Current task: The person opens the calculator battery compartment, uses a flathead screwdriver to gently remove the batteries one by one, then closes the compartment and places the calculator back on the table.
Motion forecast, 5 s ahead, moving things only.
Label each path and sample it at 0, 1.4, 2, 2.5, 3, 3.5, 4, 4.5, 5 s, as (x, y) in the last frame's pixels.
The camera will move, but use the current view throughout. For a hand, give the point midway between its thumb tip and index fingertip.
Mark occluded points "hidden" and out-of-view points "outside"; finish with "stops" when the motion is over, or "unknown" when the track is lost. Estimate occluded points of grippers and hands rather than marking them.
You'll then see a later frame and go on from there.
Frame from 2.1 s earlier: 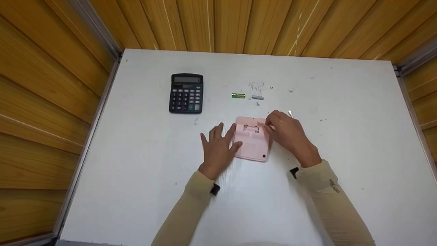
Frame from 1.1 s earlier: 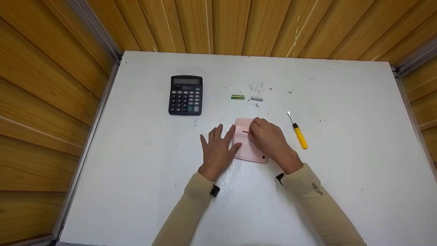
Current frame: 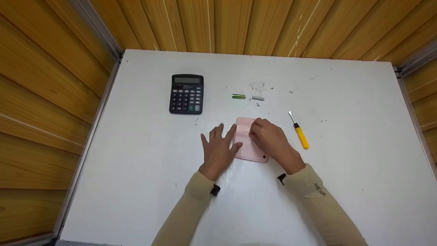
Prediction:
right hand: (254, 135) (257, 134) (266, 137) (263, 135) (259, 134) (255, 131) (262, 130) (265, 127) (274, 127)

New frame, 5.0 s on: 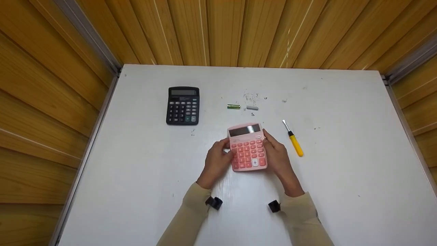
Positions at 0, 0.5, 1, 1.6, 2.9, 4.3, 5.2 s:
pink calculator: (248, 147) (249, 149) (249, 149) (251, 147) (264, 132) (276, 120) (280, 111)
left hand: (236, 146) (235, 146) (234, 148) (237, 145) (250, 130) (263, 118) (267, 109)
right hand: (268, 135) (270, 140) (271, 145) (273, 143) (285, 128) (298, 117) (301, 108)

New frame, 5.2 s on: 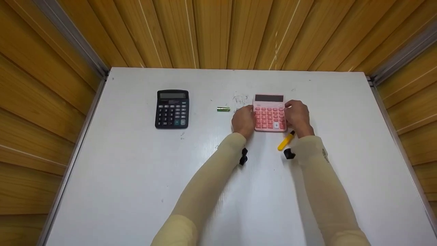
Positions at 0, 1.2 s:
left hand: (256, 111) (250, 104)
right hand: (289, 109) (283, 102)

